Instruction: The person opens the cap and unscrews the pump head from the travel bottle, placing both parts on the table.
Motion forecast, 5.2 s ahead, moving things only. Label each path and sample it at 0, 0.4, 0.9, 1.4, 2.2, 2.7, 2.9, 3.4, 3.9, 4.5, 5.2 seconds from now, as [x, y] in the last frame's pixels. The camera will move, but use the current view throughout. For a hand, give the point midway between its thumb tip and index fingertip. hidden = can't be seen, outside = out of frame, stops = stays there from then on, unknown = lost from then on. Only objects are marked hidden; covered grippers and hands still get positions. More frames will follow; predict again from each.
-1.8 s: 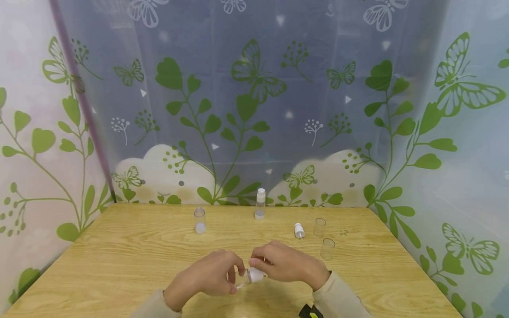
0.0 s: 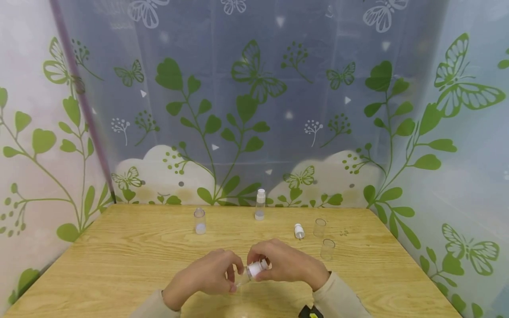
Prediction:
white pump head: [256, 268] [258, 264] [267, 257] [279, 249] [291, 245] [300, 248] [303, 250] [304, 252] stops
right hand: [253, 268] [255, 263] [261, 257] [272, 244] [282, 240] [291, 239] [294, 241] [297, 243] stops

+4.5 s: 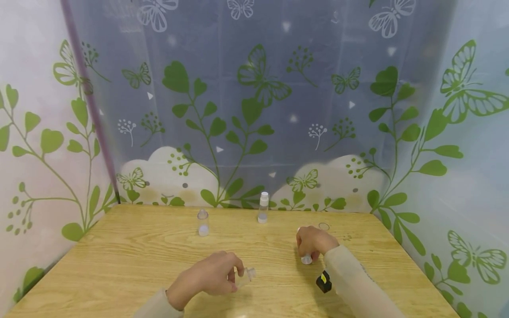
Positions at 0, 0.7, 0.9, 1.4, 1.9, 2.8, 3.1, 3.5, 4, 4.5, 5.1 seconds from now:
clear travel bottle body: [239, 280] [239, 280] [239, 280] [239, 280] [221, 252] [193, 242] [190, 242] [190, 243] [208, 252] [224, 259] [210, 252]
left hand: [240, 278] [240, 279] [240, 279] [240, 278] [225, 251] [198, 239] [195, 238] [199, 233] [220, 228] [223, 255] [212, 246]
right hand: [300, 248] [300, 247] [301, 247] [301, 246] [292, 239] [295, 239] [293, 240] [285, 242] [286, 235] stops

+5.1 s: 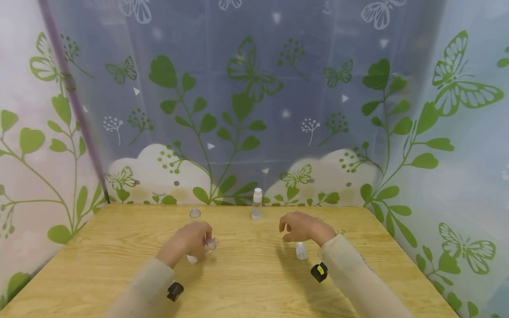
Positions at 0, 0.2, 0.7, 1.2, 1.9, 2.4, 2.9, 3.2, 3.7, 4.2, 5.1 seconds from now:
clear travel bottle body: [203, 251] [192, 247] [184, 243] stops
clear travel bottle with white pump: [257, 205] [257, 205] [257, 205] [257, 205] [257, 205] [257, 204] [256, 205] [253, 217] [242, 247] [241, 261] [244, 274]
clear plastic cap: [258, 194] [258, 194] [258, 194] [258, 194] [258, 194] [258, 194] [259, 193] [259, 205] [254, 237] [254, 253] [259, 266]
left hand: [205, 245] [196, 241] [189, 238] [209, 217] [249, 205] [259, 208] [259, 209] [252, 223] [238, 253] [234, 265] [241, 276]
right hand: [281, 234] [281, 234] [281, 234] [283, 233] [284, 236] [285, 236] [286, 235] [286, 236] [279, 240] [271, 244] [256, 261]

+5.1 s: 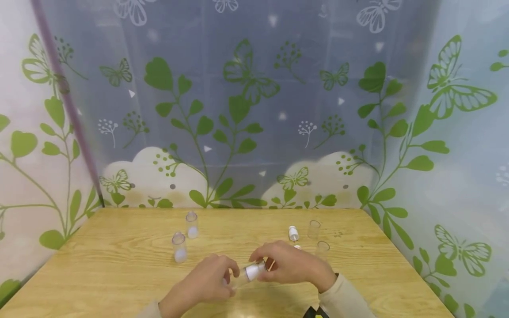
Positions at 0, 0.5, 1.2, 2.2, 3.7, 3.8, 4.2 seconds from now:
clear travel bottle with white pump: [241, 278] [241, 278] [235, 274] stops
clear plastic cap: [256, 270] [257, 270] [262, 259] [267, 261] [298, 261] [300, 261] [308, 263]
right hand: [253, 265] [249, 268] [259, 255] [264, 257] [292, 264] [294, 264] [303, 266]

